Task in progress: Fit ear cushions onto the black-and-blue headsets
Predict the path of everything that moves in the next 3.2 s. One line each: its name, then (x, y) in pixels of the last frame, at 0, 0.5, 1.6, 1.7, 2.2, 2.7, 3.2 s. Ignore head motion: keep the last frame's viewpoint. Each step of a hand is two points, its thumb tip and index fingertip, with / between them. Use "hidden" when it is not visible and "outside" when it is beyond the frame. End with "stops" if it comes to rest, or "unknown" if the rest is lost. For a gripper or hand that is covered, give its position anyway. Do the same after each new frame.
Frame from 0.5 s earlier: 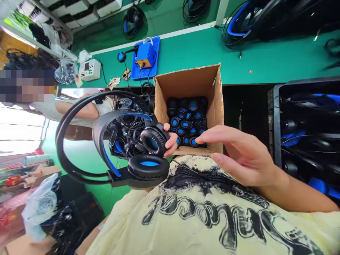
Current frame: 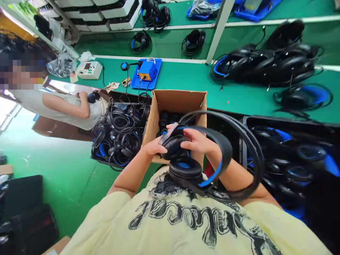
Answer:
black-and-blue headset: (207, 154) (236, 179) (245, 147) (239, 157) (245, 153) (247, 149) (242, 165)
black ear cushion: (174, 147) (185, 148) (188, 140) (187, 141) (190, 141) (190, 138) (188, 139)
left hand: (169, 155)/(184, 135) (175, 154)/(177, 134) (180, 157)/(176, 130) (177, 149)/(177, 132) (180, 151)/(179, 129) (185, 154)/(176, 125) (180, 152)/(177, 126)
right hand: (180, 145)/(168, 130) (194, 150)/(183, 129) (193, 141)/(191, 139) (191, 140)/(190, 139) (187, 146)/(189, 143) (182, 147)/(187, 140) (190, 142)/(188, 142)

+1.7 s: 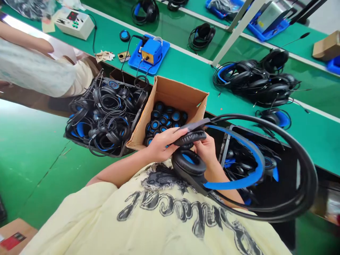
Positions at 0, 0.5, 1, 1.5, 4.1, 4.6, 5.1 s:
black-and-blue headset: (239, 163) (245, 160) (246, 156) (239, 170) (148, 126) (141, 127) (146, 125)
black ear cushion: (190, 139) (192, 139) (192, 136) (190, 137) (172, 135) (172, 136) (177, 127)
left hand: (178, 145)/(186, 128) (179, 147)/(187, 125) (185, 151)/(182, 120) (181, 148)/(184, 122) unknown
right hand: (193, 138)/(190, 137) (188, 144)/(187, 141) (182, 144)/(185, 137) (191, 140)/(186, 139) (170, 145)/(175, 129) (173, 146)/(172, 130) (179, 134)/(179, 136)

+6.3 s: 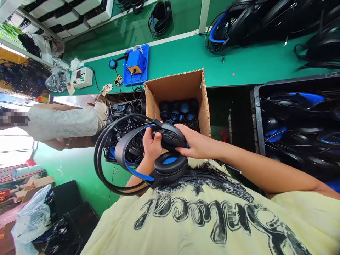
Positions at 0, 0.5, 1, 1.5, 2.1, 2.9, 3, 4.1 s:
black-and-blue headset: (139, 152) (141, 152) (149, 138) (172, 134) (223, 126) (185, 101) (185, 101) (151, 50)
black ear cushion: (172, 136) (171, 134) (173, 132) (177, 134) (184, 136) (169, 120) (170, 121) (140, 99)
left hand: (158, 134)/(160, 126) (172, 134)/(160, 125) (168, 127)/(163, 123) (164, 119)/(178, 122) (171, 123)/(190, 123) (165, 122)/(172, 114) (166, 120)/(172, 113) (126, 112)/(148, 96)
right hand: (178, 149)/(168, 130) (174, 141)/(169, 132) (175, 141)/(174, 133) (180, 136)/(181, 111) (185, 128)/(184, 122) (199, 146)/(194, 117) (200, 147)/(195, 116) (205, 148)/(178, 126)

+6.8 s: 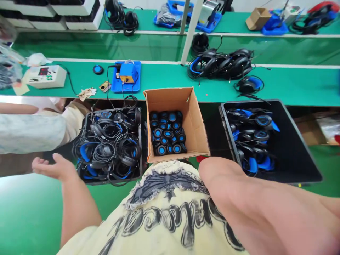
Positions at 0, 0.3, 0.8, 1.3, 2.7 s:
black-and-blue headset: (201, 66) (201, 66) (201, 66) (201, 66) (218, 41)
black ear cushion: hidden hidden hidden (168, 123) (172, 111)
left hand: (60, 158)/(41, 159) (80, 142)/(65, 139) (95, 136)/(81, 131) (169, 125)/(168, 119) (176, 110)/(170, 107)

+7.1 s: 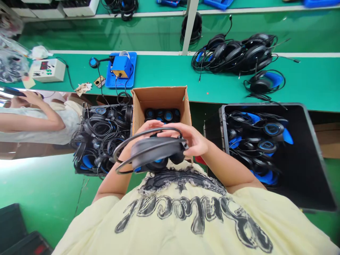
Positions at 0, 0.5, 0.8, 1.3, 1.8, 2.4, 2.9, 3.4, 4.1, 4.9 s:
black-and-blue headset: (154, 151) (164, 148) (194, 160) (193, 166) (196, 165) (194, 166) (163, 133) (164, 153) (166, 164) (175, 173)
black ear cushion: (162, 137) hidden hidden hidden hidden hidden hidden (175, 137) (169, 142) (161, 149)
right hand: (186, 157)/(162, 128) (175, 133)/(169, 117) (177, 143)/(174, 122) (173, 152)/(171, 129) (174, 146)/(170, 129) (176, 138)/(173, 136) (179, 126)/(175, 121) (175, 140)/(173, 128) (178, 140)/(176, 133) (185, 143)/(178, 130)

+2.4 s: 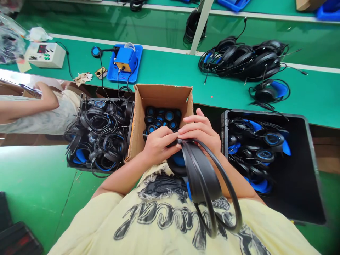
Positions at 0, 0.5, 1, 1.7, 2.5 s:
black-and-blue headset: (198, 174) (164, 134) (165, 155) (166, 168) (176, 179)
black ear cushion: hidden hidden (178, 139) (172, 144) (163, 151)
left hand: (180, 143)/(182, 138) (166, 128)/(165, 127) (172, 134)/(172, 126) (175, 142)/(177, 129) (175, 149)/(181, 133)
right hand: (181, 142)/(178, 140) (182, 128)/(178, 123) (178, 143)/(177, 130) (181, 143)/(180, 135) (191, 149)/(185, 135)

